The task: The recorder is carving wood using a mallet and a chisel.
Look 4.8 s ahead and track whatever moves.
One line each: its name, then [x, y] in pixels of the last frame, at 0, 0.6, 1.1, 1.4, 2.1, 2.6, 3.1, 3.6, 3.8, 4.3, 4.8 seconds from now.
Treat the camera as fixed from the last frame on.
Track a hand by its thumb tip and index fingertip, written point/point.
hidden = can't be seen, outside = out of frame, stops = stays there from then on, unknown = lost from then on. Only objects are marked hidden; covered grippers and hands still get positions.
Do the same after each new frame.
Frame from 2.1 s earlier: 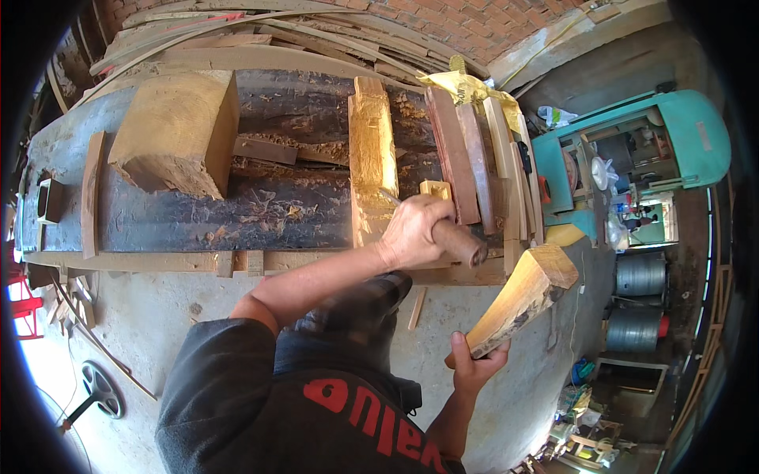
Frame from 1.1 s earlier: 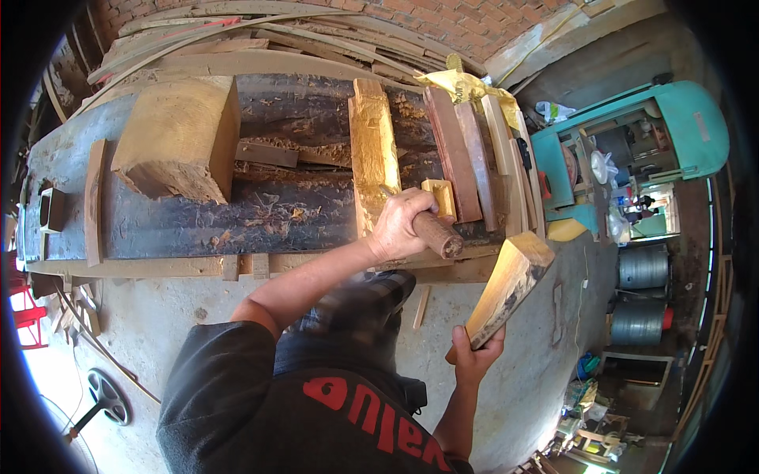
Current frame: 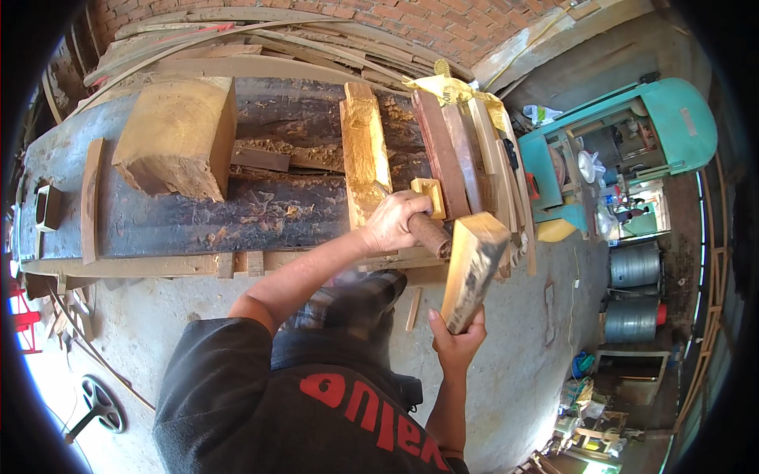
wooden mallet: [472, 273] [506, 336] [432, 280] [476, 300] [492, 328] [454, 307] [451, 314] [490, 303] [432, 286] [577, 368] [571, 258]
chisel with brown wooden handle: [421, 225] [411, 242] [395, 239] [400, 251] [394, 233] [400, 245] [410, 232] [400, 233] [400, 241] [389, 246] [393, 248]
left hand: [428, 231]/[423, 216] [429, 245]/[414, 230] [419, 238]/[403, 227] [418, 253]/[408, 241] [419, 235]/[400, 224] [419, 250]/[405, 238] [430, 237]/[414, 224] [420, 238]/[406, 226] [422, 244]/[406, 232] [409, 249]/[398, 237] [413, 249]/[400, 238]
right hand: [429, 316]/[450, 306] [429, 328]/[455, 317] [408, 320]/[431, 306] [431, 334]/[452, 319] [425, 335]/[446, 326] [410, 330]/[432, 320] [418, 349]/[434, 337] [436, 326]/[454, 318] [405, 322]/[427, 304] [515, 349]/[535, 335] [533, 265]/[546, 262]

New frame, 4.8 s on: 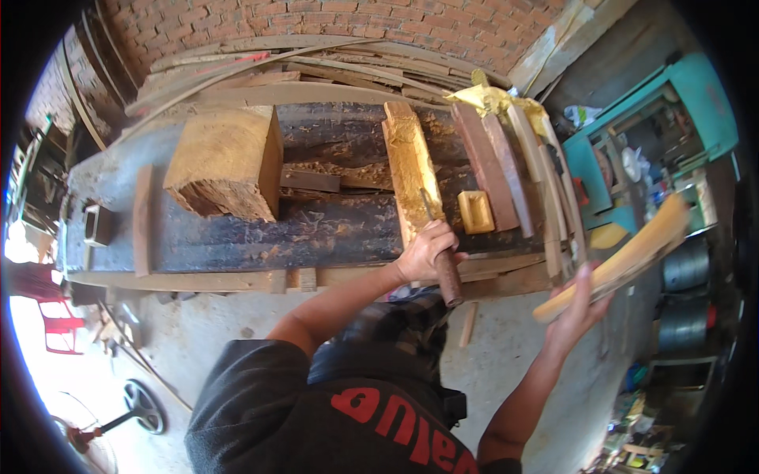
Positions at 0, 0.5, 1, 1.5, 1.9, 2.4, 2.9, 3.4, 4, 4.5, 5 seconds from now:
wooden mallet: [619, 261] [499, 326] [557, 334] [492, 311] [522, 310] [509, 281] [522, 289] [522, 266] [502, 289] [573, 332] [486, 290]
chisel with brown wooden handle: [444, 258] [460, 238] [456, 237] [453, 250] [469, 221] [456, 229] [443, 251] [462, 214] [448, 251] [446, 240] [436, 257]
left hand: [463, 258]/[450, 248] [480, 238]/[462, 228] [475, 233]/[456, 226] [475, 251]/[457, 240] [470, 221]/[467, 209] [473, 229]/[455, 222] [464, 254]/[449, 241] [467, 218]/[460, 206] [466, 251]/[451, 239] [467, 244]/[451, 232] [451, 262]/[444, 246]
right hand: [581, 270]/[595, 266] [474, 348]/[489, 337] [481, 347]/[506, 335] [452, 337]/[479, 320] [473, 342]/[500, 329] [471, 327]/[502, 304] [476, 330]/[509, 311] [477, 316]/[503, 303] [466, 330]/[492, 317] [492, 353]/[524, 339] [462, 327]/[482, 314]

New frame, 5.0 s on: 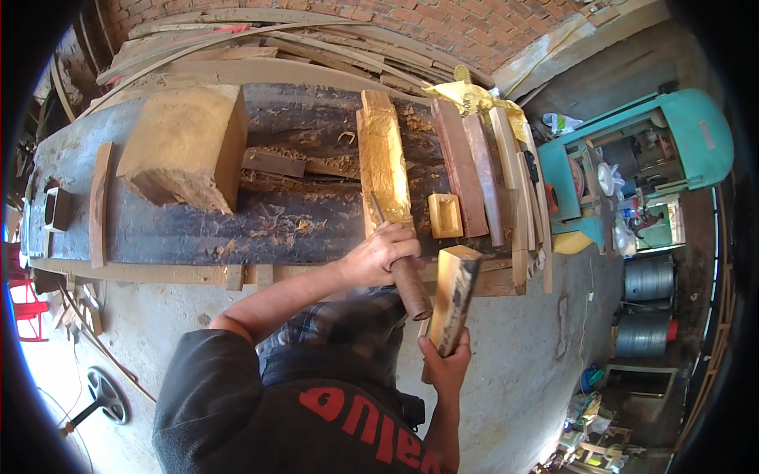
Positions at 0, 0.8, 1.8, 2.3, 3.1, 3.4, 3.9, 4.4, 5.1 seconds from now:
wooden mallet: [451, 302] [422, 297] [412, 300] [472, 317] [461, 312] [467, 322] [465, 308] [511, 339] [541, 392]
chisel with brown wooden handle: [402, 268] [348, 122] [459, 244] [450, 258] [431, 260] [424, 263] [433, 255] [427, 256] [434, 253]
left hand: [417, 274]/[412, 257] [352, 136]/[343, 118] [458, 245]/[465, 234] [462, 264]/[454, 249] [449, 267]/[434, 252] [441, 270]/[429, 256] [451, 261]/[438, 249] [444, 261]/[431, 247] [451, 260]/[437, 245]
right hand: [424, 339]/[446, 326] [407, 324]/[421, 309] [398, 322]/[415, 307] [445, 343]/[457, 337] [420, 345]/[437, 336] [429, 350]/[449, 346] [421, 345]/[443, 332] [445, 353]/[463, 343] [461, 373]/[499, 351]

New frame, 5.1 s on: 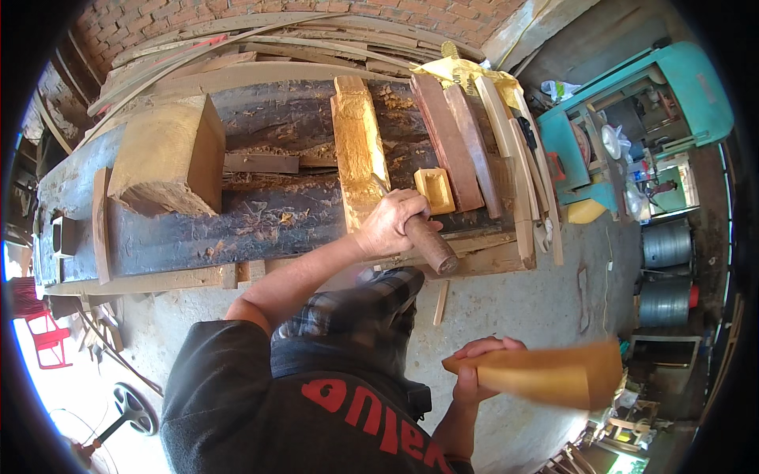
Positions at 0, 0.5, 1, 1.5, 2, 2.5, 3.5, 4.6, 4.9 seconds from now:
wooden mallet: [546, 373] [467, 294] [539, 347] [458, 275] [498, 294] [458, 280] [534, 366] [451, 273] [447, 272]
chisel with brown wooden handle: [417, 229] [411, 230] [415, 219] [416, 226] [411, 227] [415, 231] [415, 225] [399, 229] [400, 232]
right hand: [453, 355]/[496, 329] [420, 333]/[449, 314] [445, 351]/[490, 333] [421, 316]/[445, 304] [443, 323]/[476, 310] [420, 336]/[444, 326] [449, 346]/[478, 332] [421, 318]/[445, 303] [412, 318]/[438, 301]

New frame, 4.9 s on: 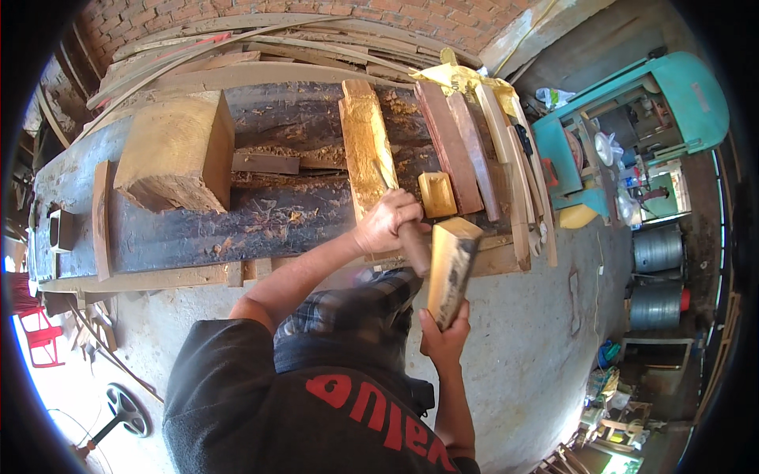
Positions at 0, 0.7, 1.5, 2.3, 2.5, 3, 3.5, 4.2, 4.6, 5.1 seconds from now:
wooden mallet: [451, 270] [481, 272] [424, 299] [410, 297] [408, 297] [408, 294] [416, 294] [481, 293] [528, 315] [537, 323]
chisel with brown wooden handle: [407, 231] [412, 227] [379, 235] [323, 114] [308, 110] [338, 158] [345, 159] [394, 148] [429, 215] [425, 223]
left hand: [428, 237]/[414, 222] [427, 227]/[415, 217] [403, 239]/[392, 227] [347, 94]/[344, 108] [328, 88]/[324, 103] [360, 153]/[353, 153] [365, 151]/[361, 156] [432, 161]/[414, 152] [441, 226]/[433, 212] [436, 228]/[428, 213]
right hand: [418, 314]/[441, 298] [443, 313]/[468, 298] [414, 326]/[427, 312] [401, 326]/[414, 308] [398, 327]/[413, 310] [398, 327]/[413, 311] [406, 326]/[421, 311] [450, 332]/[470, 310] [464, 355]/[498, 330] [450, 342]/[480, 328]

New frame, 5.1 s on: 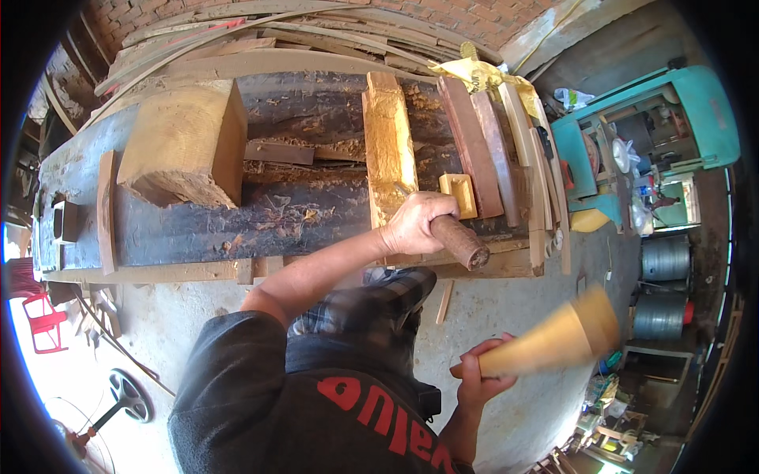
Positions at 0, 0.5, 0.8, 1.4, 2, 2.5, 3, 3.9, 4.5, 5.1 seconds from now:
wooden mallet: [551, 340] [488, 285] [509, 297] [531, 295] [557, 330] [519, 268] [569, 286] [573, 330] [520, 278] [577, 315]
chisel with brown wooden handle: [446, 230] [449, 222] [439, 140] [434, 222] [444, 241] [441, 211] [440, 226] [448, 239] [462, 233] [446, 235]
left hand: [457, 236]/[450, 220] [453, 234]/[452, 219] [475, 162]/[463, 150] [455, 230]/[436, 216] [462, 246]/[445, 232] [451, 216]/[442, 204] [461, 230]/[438, 219] [468, 241]/[448, 226] [456, 245]/[457, 227] [458, 242]/[448, 226]
right hand: [464, 354]/[495, 342] [442, 326]/[466, 312] [461, 335]/[487, 324] [467, 333]/[499, 315] [482, 359]/[520, 339] [467, 322]/[504, 292] [494, 331]/[525, 307] [492, 340]/[536, 310] [472, 322]/[499, 305] [474, 341]/[504, 318]

